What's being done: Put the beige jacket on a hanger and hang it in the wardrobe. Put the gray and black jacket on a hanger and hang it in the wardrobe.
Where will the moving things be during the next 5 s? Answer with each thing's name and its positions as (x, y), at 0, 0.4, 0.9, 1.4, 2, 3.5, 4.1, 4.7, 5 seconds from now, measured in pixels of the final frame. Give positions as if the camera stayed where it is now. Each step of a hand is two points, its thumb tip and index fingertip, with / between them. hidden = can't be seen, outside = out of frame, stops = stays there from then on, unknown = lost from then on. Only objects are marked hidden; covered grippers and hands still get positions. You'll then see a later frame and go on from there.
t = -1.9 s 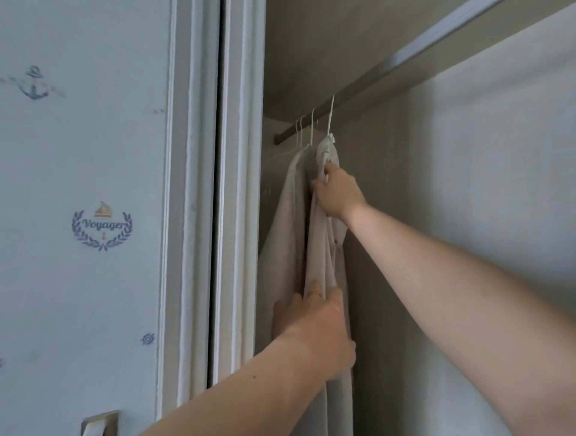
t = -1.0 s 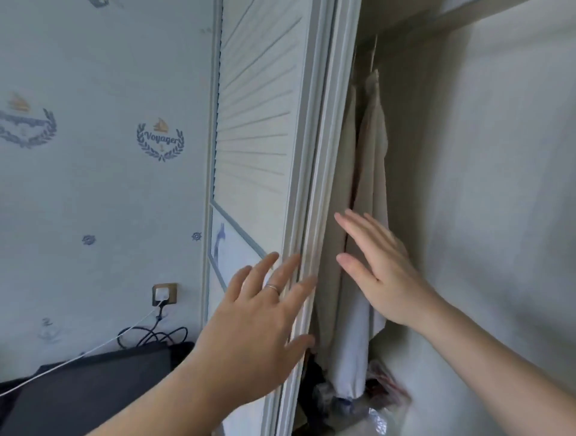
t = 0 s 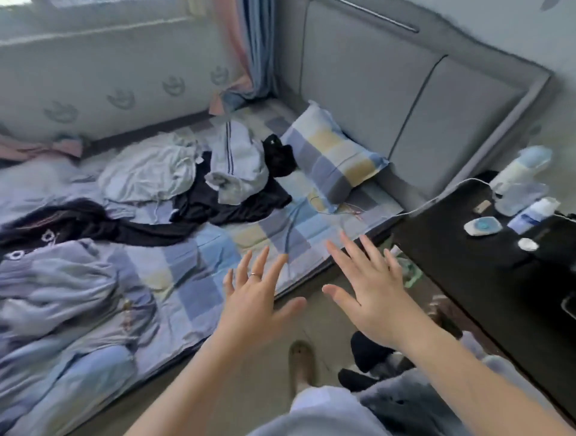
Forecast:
gray and black jacket: (54, 288) (54, 288) (54, 288) (54, 288) (39, 293) (198, 253) (202, 266) (179, 277) (170, 275)
left hand: (304, 298)/(285, 252) (230, 251)/(205, 230) (163, 253)/(136, 247) (54, 309)/(38, 311) (30, 323)/(4, 342) (230, 255)/(226, 259) (145, 291)/(124, 297) (138, 306)/(142, 302) (114, 321)/(118, 316)
right hand: (330, 285)/(329, 239) (254, 230)/(248, 205) (193, 229)/(185, 215) (97, 270)/(97, 255) (50, 304)/(69, 274) (257, 221)/(258, 219) (197, 270)/(195, 263) (141, 289)/(136, 281) (142, 281)/(138, 284)

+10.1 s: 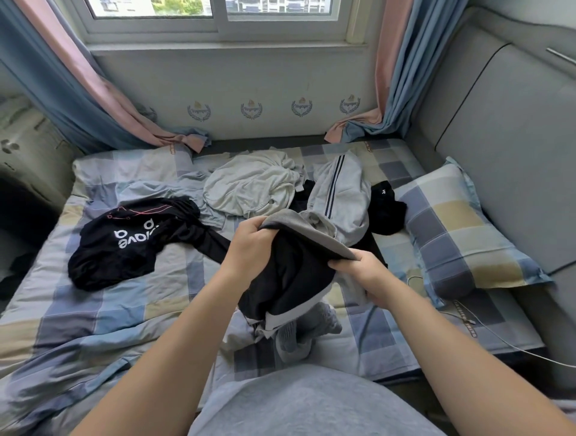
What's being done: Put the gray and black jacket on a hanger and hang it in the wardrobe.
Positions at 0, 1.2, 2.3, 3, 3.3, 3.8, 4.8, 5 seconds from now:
gray and black jacket: (292, 283) (311, 266) (297, 265) (311, 269) (296, 276) (310, 275) (302, 289) (305, 292)
left hand: (278, 229)/(285, 235) (278, 256)/(275, 265) (271, 190)/(285, 193) (309, 239)/(314, 243) (284, 225)/(290, 226) (267, 224)/(274, 227) (274, 240)/(281, 243) (293, 263)/(285, 270)
right hand: (328, 266)/(323, 263) (354, 197)/(348, 197) (323, 260)/(323, 270) (326, 201)/(322, 200) (301, 280)/(324, 243) (366, 228)/(362, 233) (354, 283)/(348, 286) (346, 248)/(344, 255)

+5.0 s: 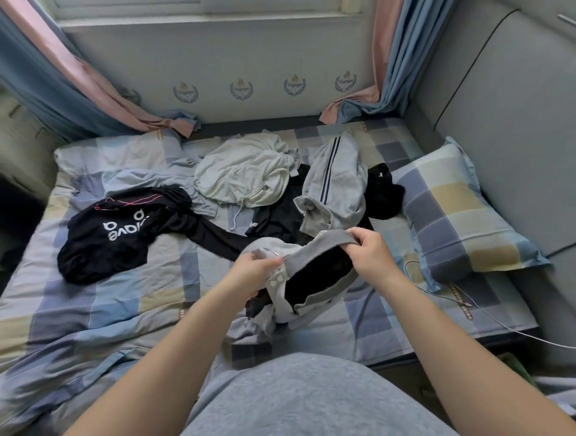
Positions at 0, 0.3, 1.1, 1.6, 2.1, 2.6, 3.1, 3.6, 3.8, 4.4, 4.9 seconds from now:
gray and black jacket: (297, 288) (305, 296) (285, 276) (294, 261) (262, 324) outside outside hidden hidden hidden hidden
left hand: (283, 258)/(275, 265) (309, 267)/(310, 247) (235, 210)/(245, 228) (227, 191)/(237, 207) (248, 287)/(236, 277) (238, 389)/(247, 401) outside unknown
right hand: (339, 241)/(337, 248) (296, 242)/(297, 246) (347, 242)/(345, 234) (359, 184)/(339, 194) (337, 273)/(320, 280) outside unknown

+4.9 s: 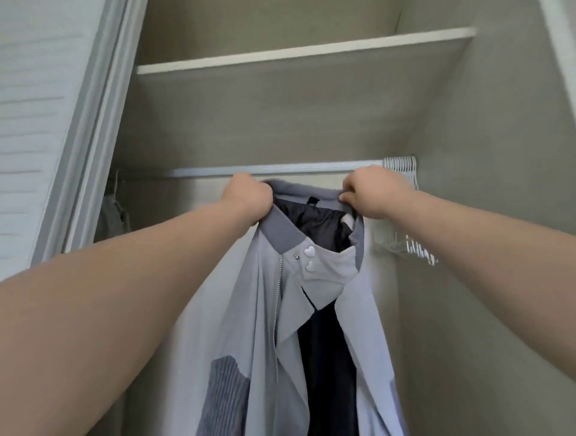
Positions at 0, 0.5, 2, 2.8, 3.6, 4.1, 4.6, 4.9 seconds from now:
gray and black jacket: (306, 324) (294, 311) (106, 322) hidden hidden hidden hidden hidden
left hand: (258, 191)/(264, 196) (282, 196)/(285, 197) (59, 70)/(59, 73) unknown
right hand: (340, 192)/(349, 198) (400, 194)/(395, 184) (276, 97)/(270, 114) unknown

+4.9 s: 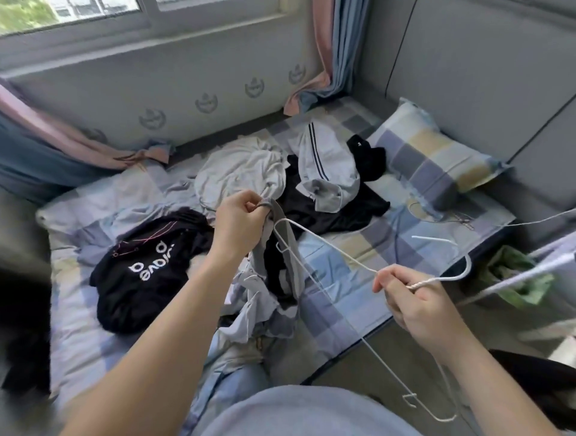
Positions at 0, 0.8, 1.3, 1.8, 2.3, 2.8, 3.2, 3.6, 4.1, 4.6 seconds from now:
gray and black jacket: (265, 288) (309, 289) (314, 282) (313, 279) (317, 280) (322, 282) (316, 285) (316, 288) (321, 300) (330, 291)
white wire hanger: (373, 301) (358, 298) (369, 276) (370, 262) (356, 235) (363, 211) (350, 212) (334, 234) (341, 250) (336, 239)
left hand: (264, 206)/(268, 211) (349, 235)/(344, 242) (345, 235)/(335, 234) (330, 233)/(332, 238) (340, 226)/(342, 235) (341, 208)/(351, 219) (333, 208)/(343, 217) (313, 228)/(322, 233) (329, 243)/(318, 255) (323, 227)/(323, 235)
right hand: (381, 273)/(377, 293) (361, 265)/(355, 284) (373, 255)/(366, 270) (406, 260)/(402, 276) (402, 254)/(396, 246) (347, 263)/(352, 246) (339, 301)/(339, 300) (402, 285)/(408, 284) (399, 240)/(403, 252) (420, 265)/(438, 278)

